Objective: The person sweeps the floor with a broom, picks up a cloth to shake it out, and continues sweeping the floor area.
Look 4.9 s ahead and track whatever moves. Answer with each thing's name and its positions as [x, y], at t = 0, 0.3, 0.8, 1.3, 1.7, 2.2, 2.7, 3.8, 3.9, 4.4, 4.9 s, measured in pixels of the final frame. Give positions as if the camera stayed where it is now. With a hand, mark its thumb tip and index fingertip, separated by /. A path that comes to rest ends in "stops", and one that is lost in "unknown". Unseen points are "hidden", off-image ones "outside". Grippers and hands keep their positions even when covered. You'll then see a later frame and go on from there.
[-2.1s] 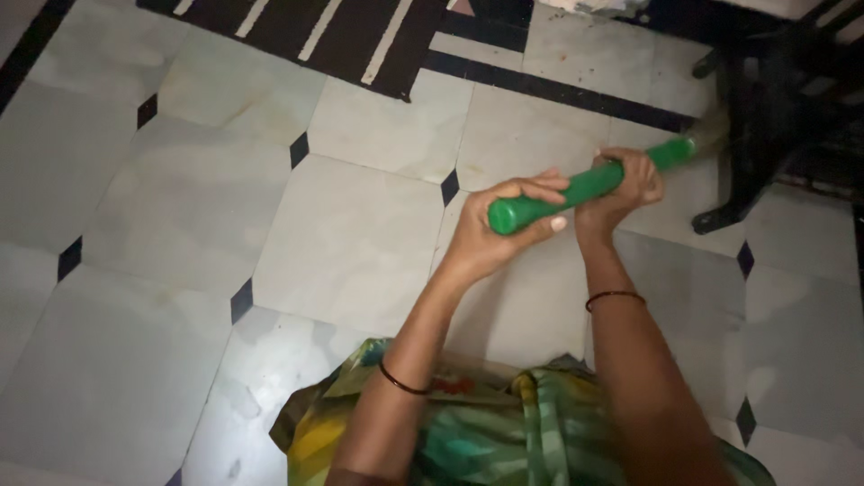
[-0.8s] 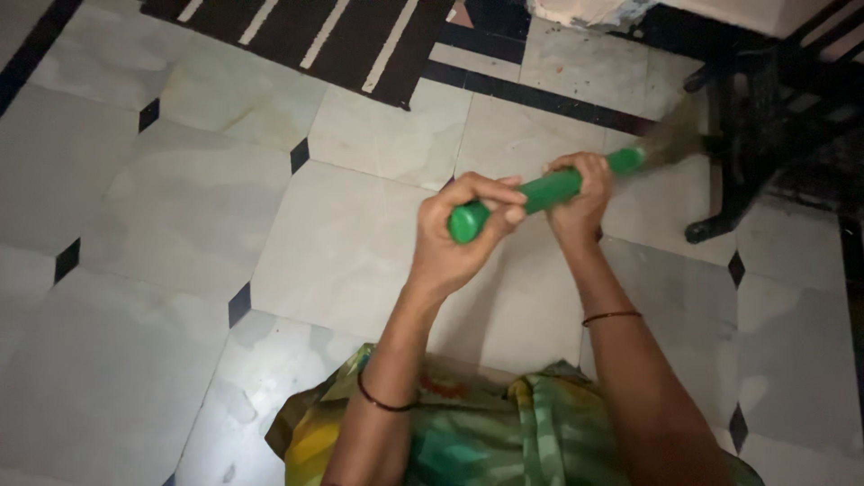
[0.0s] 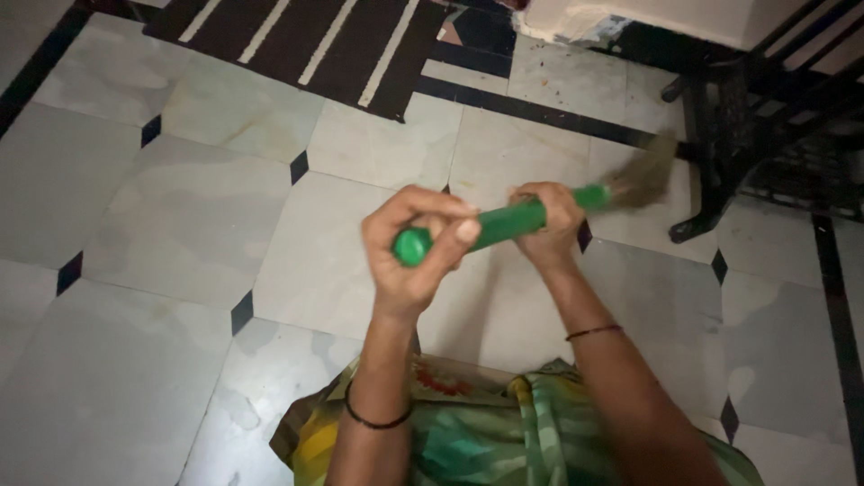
grass broom with green handle: [560, 207] [495, 190] [511, 241] [500, 260] [503, 220] [485, 290] [436, 240] [414, 279] [406, 253] [405, 288] [417, 223]
left hand: [471, 222]/[465, 212] [395, 280]/[377, 271] [307, 279]/[299, 272] [125, 351]/[56, 306] [297, 214]/[296, 246] [334, 210]/[329, 256] [252, 238]/[264, 284] [188, 218]/[197, 280] [209, 222]/[215, 281] [155, 224]/[176, 273] [253, 239]/[250, 285]
right hand: [511, 191]/[521, 196] [450, 188]/[457, 188] [451, 232]/[461, 233] [463, 260]/[458, 245] [466, 208]/[488, 213] [490, 271]/[505, 270] [452, 214]/[468, 213] [429, 264]/[447, 257] [423, 236]/[439, 228] [426, 272]/[443, 268] [437, 212]/[441, 207]

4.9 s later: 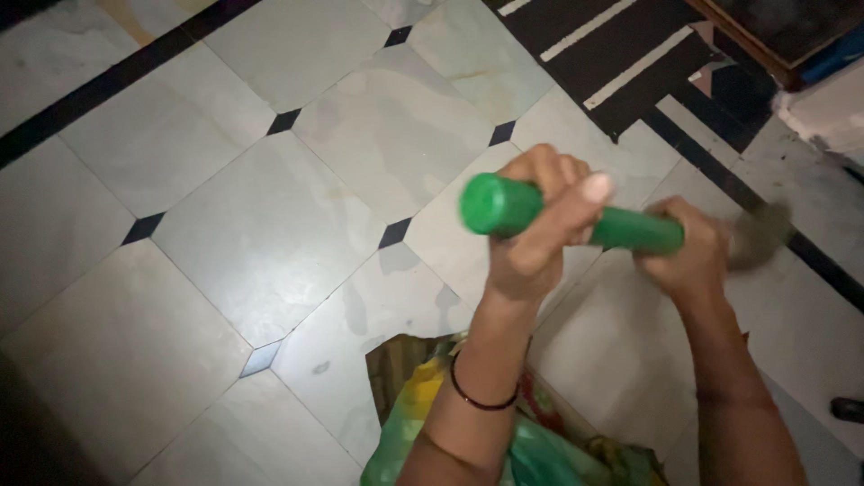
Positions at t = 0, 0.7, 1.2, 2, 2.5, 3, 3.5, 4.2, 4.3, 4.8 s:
grass broom with green handle: [664, 235] [660, 213] [697, 246] [767, 206] [782, 240] [752, 184] [742, 226] [649, 269] [645, 245] [627, 306]
left hand: [594, 181]/[548, 217] [583, 182]/[534, 217] [658, 173]/[611, 206] [774, 243]/[751, 247] [696, 185]/[680, 198] [720, 188]/[707, 195] [699, 169]/[682, 205] [517, 126]/[510, 171] [509, 128]/[502, 174] [491, 116]/[480, 146]
right hand: [638, 230]/[647, 228] [627, 202]/[642, 203] [668, 227]/[681, 227] [749, 187]/[747, 191] [752, 235]/[755, 234] [723, 187]/[726, 176] [712, 225]/[717, 222] [612, 257]/[625, 263] [606, 228]/[620, 237] [583, 296]/[601, 295]

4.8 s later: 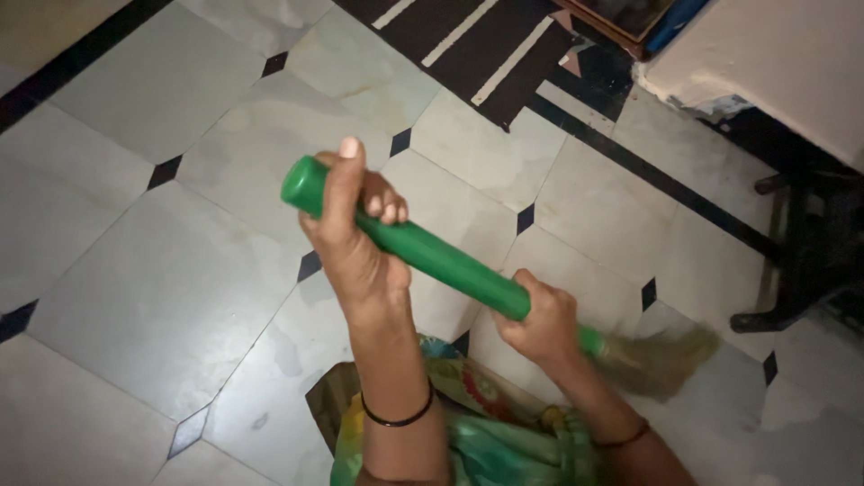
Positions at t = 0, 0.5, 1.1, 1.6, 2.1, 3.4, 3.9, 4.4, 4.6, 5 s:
grass broom with green handle: [524, 302] [519, 222] [538, 240] [597, 267] [615, 198] [512, 327] [503, 282] [431, 310] [480, 263] [731, 117]
left hand: [339, 153]/[339, 183] [346, 167]/[343, 208] [395, 154]/[381, 204] [480, 162]/[457, 199] [558, 190]/[520, 220] [294, 178]/[318, 219] [87, 377]/[161, 342] [60, 298]/[131, 359] [213, 318]/[170, 334] [600, 248]/[556, 143]
right hand: [496, 296]/[511, 292] [500, 216]/[515, 219] [512, 238]/[525, 234] [574, 259]/[584, 257] [590, 191]/[598, 190] [486, 331]/[489, 310] [473, 272]/[474, 264] [408, 305]/[406, 294] [436, 242]/[447, 243] [683, 74]/[697, 77]

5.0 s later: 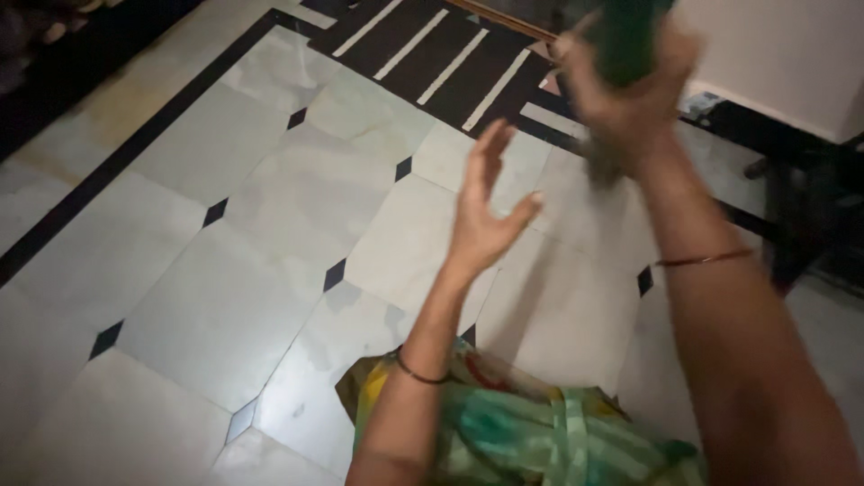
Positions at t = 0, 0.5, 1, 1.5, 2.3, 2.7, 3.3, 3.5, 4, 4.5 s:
grass broom with green handle: [618, 81] [595, 184] [587, 212] [552, 243] [477, 252] [499, 213] [502, 232] [523, 218] [534, 155] [350, 117]
left hand: [542, 195]/[497, 117] [576, 187]/[598, 151] [580, 208]/[592, 195] [545, 246]/[551, 232] [490, 261]/[503, 242] [498, 220]/[513, 197] [513, 247]/[521, 212] [530, 222]/[549, 195] [501, 184]/[495, 142] [403, 134]/[365, 116]
right hand: [577, 54]/[588, 55] [770, 61]/[741, 94] [721, 167]/[704, 188] [687, 174]/[681, 196] [592, 199]/[592, 211] [631, 212]/[612, 224] [599, 171]/[609, 179] [653, 175]/[657, 192] [628, 111]/[644, 76] [405, 236]/[413, 167]

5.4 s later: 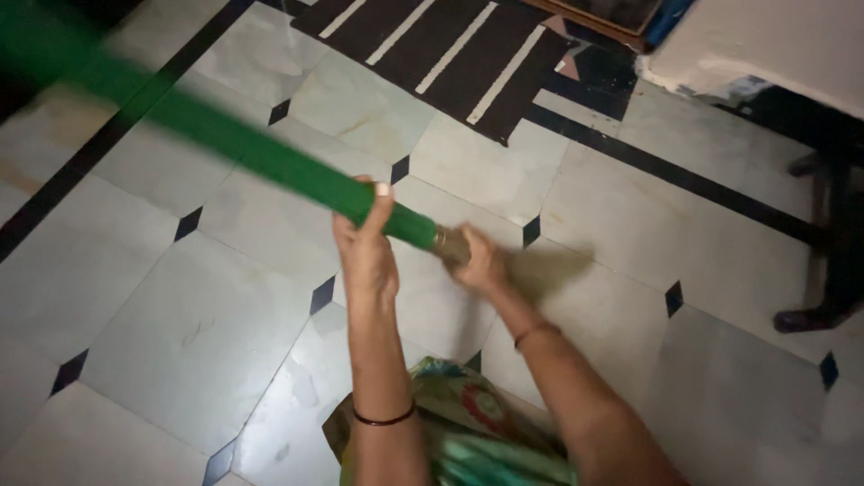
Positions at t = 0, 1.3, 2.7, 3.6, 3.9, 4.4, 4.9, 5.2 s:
grass broom with green handle: [371, 209] [447, 200] [464, 194] [471, 227] stops
dark brown cloth mat with white stripes: hidden hidden [486, 78] [426, 114] [459, 103] [501, 83] [494, 77] [520, 98]
left hand: [385, 190]/[363, 178] [421, 195]/[407, 183] [488, 220]/[469, 186] [444, 144]/[446, 133] [440, 88]/[447, 81] [395, 119]/[395, 111] [392, 81]/[397, 80] [429, 62]/[424, 60]
right hand: [445, 258]/[457, 227] [536, 220]/[534, 195] [494, 133]/[497, 115] [463, 188]/[473, 154] [509, 92]/[476, 66] outside [686, 39]/[691, 15] [710, 59]/[692, 54]

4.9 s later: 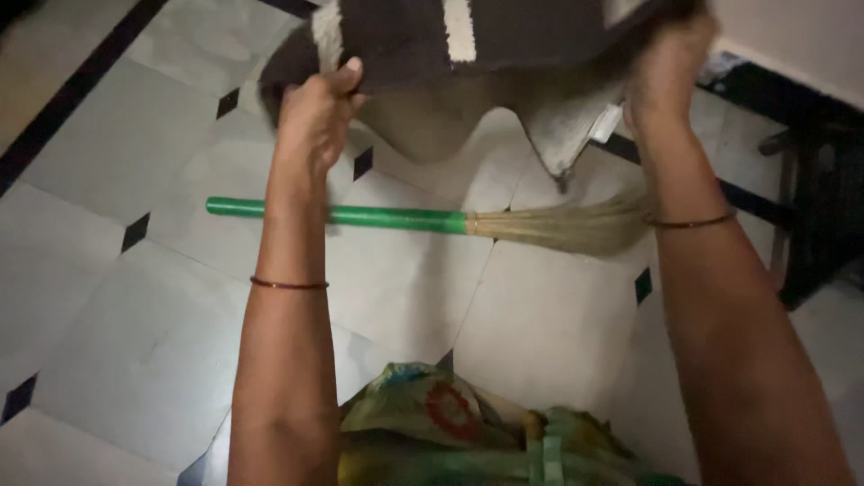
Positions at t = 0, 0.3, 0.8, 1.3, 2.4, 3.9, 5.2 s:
dark brown cloth mat with white stripes: [473, 61] [501, 85] [483, 65] [392, 74] [435, 96] [434, 119] [464, 115]
left hand: [354, 65]/[362, 63] [395, 43]/[390, 40] [351, 27]/[348, 17] [398, 25]/[396, 16] outside [264, 109]/[259, 28] [285, 40]/[274, 29]
right hand: [680, 25]/outside [705, 49]/[686, 42] [649, 58]/[633, 63] [543, 123]/[551, 41] [620, 60]/[677, 73] [571, 88]/[573, 48] [652, 77]/[673, 67]

